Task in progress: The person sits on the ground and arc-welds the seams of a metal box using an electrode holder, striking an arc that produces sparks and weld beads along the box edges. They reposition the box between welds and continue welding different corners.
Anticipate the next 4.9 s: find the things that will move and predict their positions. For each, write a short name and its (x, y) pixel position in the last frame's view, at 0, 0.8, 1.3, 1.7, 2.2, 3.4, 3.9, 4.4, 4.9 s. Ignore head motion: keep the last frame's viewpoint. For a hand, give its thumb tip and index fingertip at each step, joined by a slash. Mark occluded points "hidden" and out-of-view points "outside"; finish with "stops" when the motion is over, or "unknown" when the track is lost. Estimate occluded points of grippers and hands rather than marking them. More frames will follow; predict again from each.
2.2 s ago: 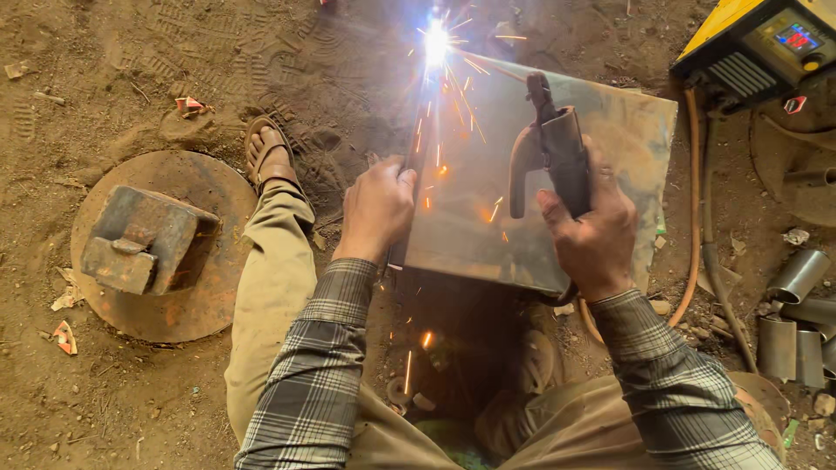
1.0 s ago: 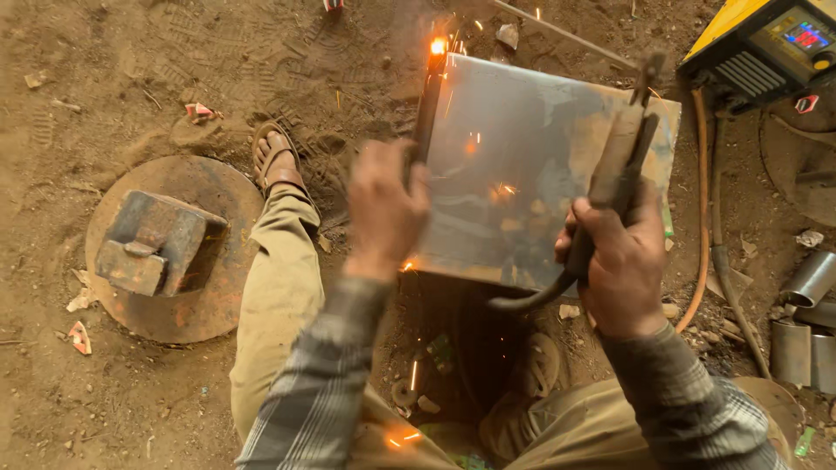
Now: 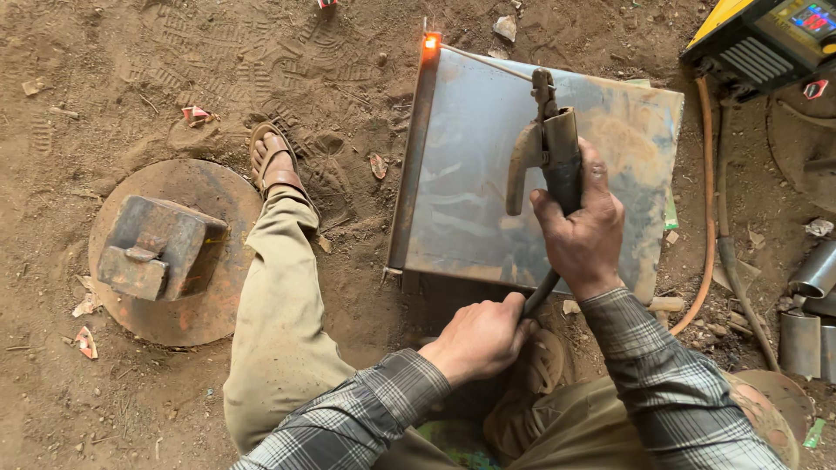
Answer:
electrode holder with welding rod: (556, 154) (554, 154) (554, 153) (554, 152) (552, 152) (579, 154) (568, 152) stops

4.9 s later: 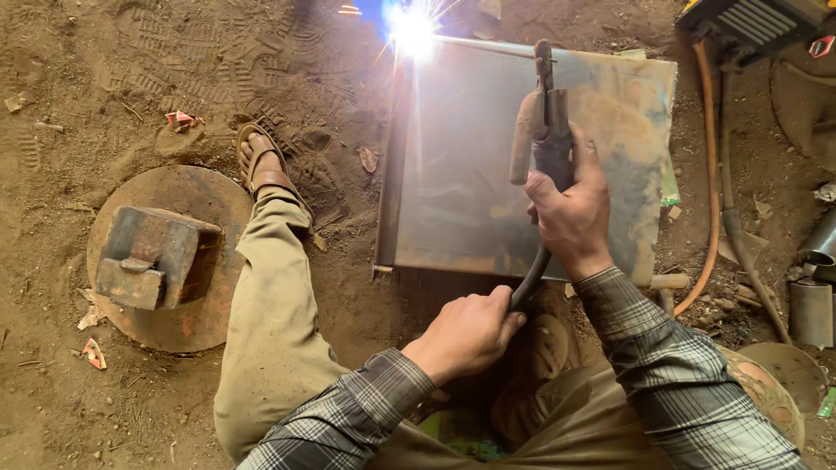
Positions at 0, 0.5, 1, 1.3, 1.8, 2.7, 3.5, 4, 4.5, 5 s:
electrode holder with welding rod: (550, 134) (548, 134) (547, 135) (546, 135) (543, 135) (536, 147) (515, 148) stops
black welding cable: (525, 289) (524, 289) (523, 290) (523, 290) (523, 290) (513, 286) stops
left hand: (522, 318)/(499, 311) (522, 318)/(499, 313) (521, 318)/(499, 312) (522, 318)/(499, 312) (520, 320)/(498, 313) (506, 311)/(486, 305) (501, 312)/(481, 306) (493, 312)/(480, 308) (501, 313)/(481, 308) (501, 314)/(481, 309)
right hand: (523, 173)/(552, 122) (526, 172)/(555, 123) (522, 173)/(552, 123) (522, 170)/(550, 122) (525, 174)/(546, 124) (513, 190)/(546, 142) (499, 184)/(524, 139) (502, 192)/(535, 140) stops

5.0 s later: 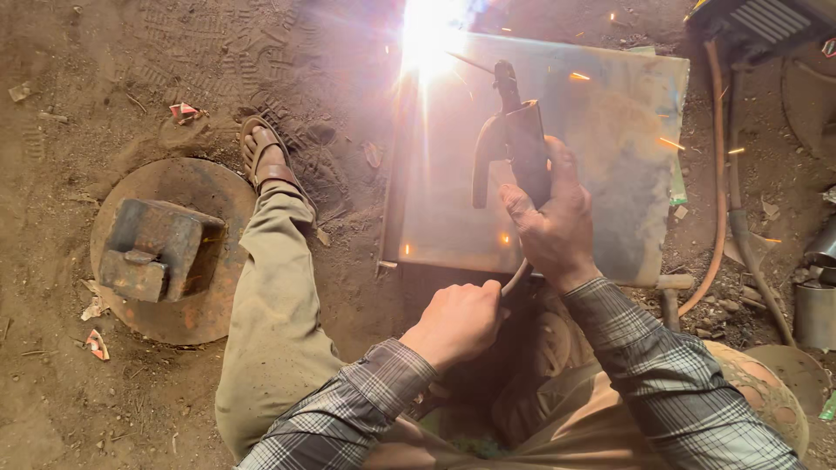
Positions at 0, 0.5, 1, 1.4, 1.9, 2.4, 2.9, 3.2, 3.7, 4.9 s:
electrode holder with welding rod: (525, 145) (523, 145) (522, 145) (522, 146) (540, 145) (537, 190) (524, 194) (519, 193) stops
black welding cable: (512, 283) (511, 284) (511, 284) (511, 284) (513, 286) (497, 311) (493, 313) stops
left hand: (505, 311)/(485, 306) (508, 312)/(485, 307) (505, 311)/(485, 306) (507, 314)/(485, 306) (507, 317)/(487, 309) (469, 343)/(462, 343) (465, 343)/(458, 345) stops
right hand: (507, 189)/(539, 136) (507, 189)/(540, 135) (505, 187)/(536, 136) (505, 188)/(536, 136) (519, 194)/(543, 150) (513, 227)/(536, 190) (499, 226)/(525, 185) (495, 227)/(521, 187) stops

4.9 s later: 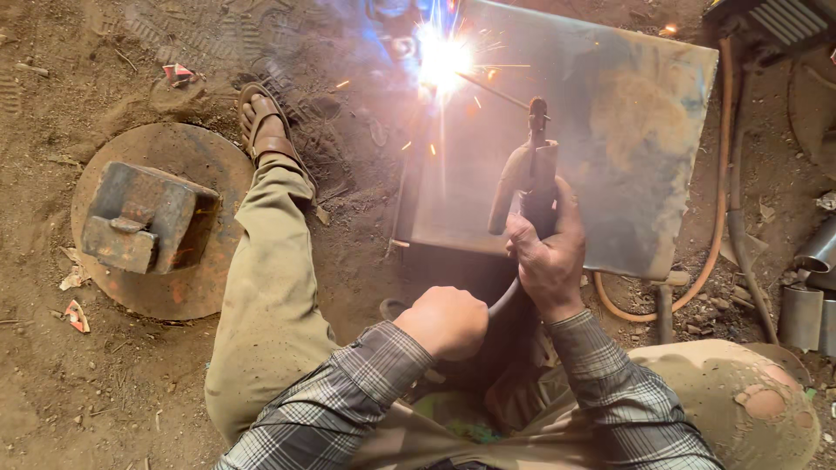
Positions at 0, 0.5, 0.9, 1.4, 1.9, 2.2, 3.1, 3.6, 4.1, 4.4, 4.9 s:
electrode holder with welding rod: (537, 180) (537, 180) (536, 181) (534, 182) (533, 183) (532, 182) (530, 182) (525, 246) (523, 233) stops
black welding cable: (500, 303) (500, 303) (500, 302) (500, 303) (500, 304) (500, 303) (500, 303) (500, 348) (497, 339) stops
left hand: (467, 333)/(461, 335) (467, 333)/(461, 335) (465, 334)/(461, 336) (466, 334)/(460, 336) (466, 335)/(461, 336) (467, 334)/(461, 336) (468, 337)/(465, 335) (467, 388)/(465, 367) (463, 376)/(461, 360) stops
right hand: (510, 213)/(537, 174) (510, 213)/(536, 173) (507, 214)/(535, 172) (507, 215)/(531, 174) (508, 216)/(537, 173) (507, 217)/(534, 175) (510, 217)/(537, 173) (504, 280)/(531, 238) (495, 267)/(521, 224) (494, 269)/(521, 226) (490, 274)/(517, 226)

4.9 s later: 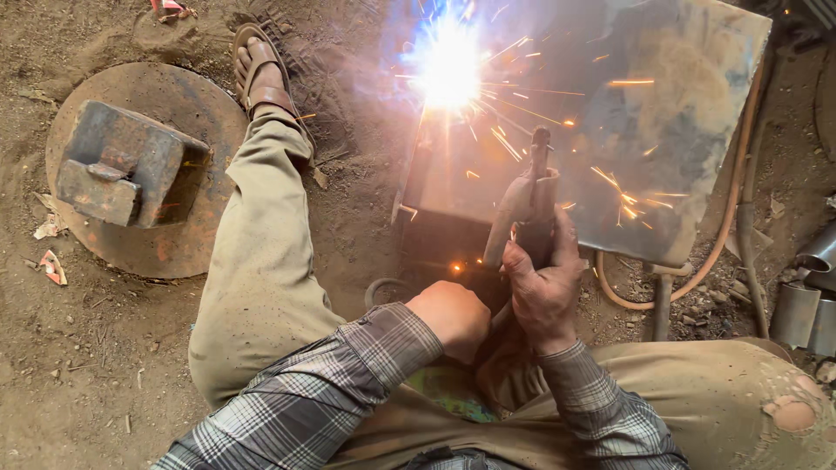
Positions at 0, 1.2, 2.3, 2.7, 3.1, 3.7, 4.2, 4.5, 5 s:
electrode holder with welding rod: (534, 209) (532, 210) (527, 211) (526, 210) (525, 211) (524, 211) stops

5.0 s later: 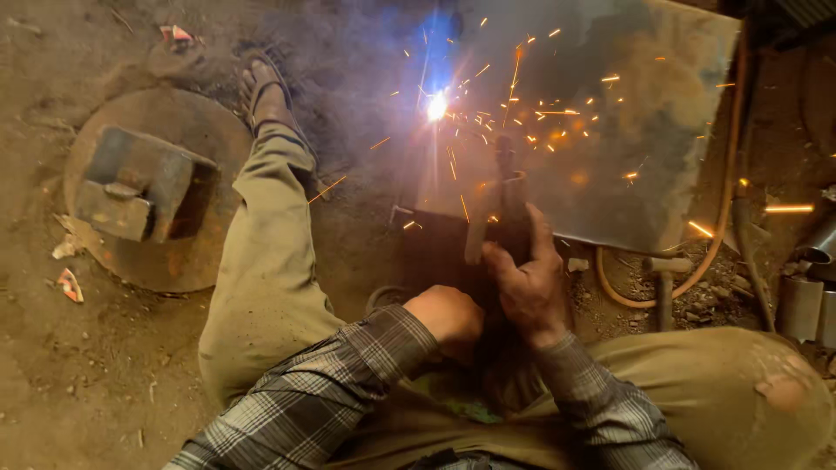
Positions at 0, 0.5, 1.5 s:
electrode holder with welding rod: (509, 211) (520, 291) (482, 273)
black welding cable: (491, 322) (482, 390) (466, 366)
left hand: (462, 353)/(457, 341) (465, 402)/(460, 385) (474, 371)/(464, 358)
right hand: (489, 248)/(519, 204) (497, 325)/(523, 280) (462, 306)/(495, 262)

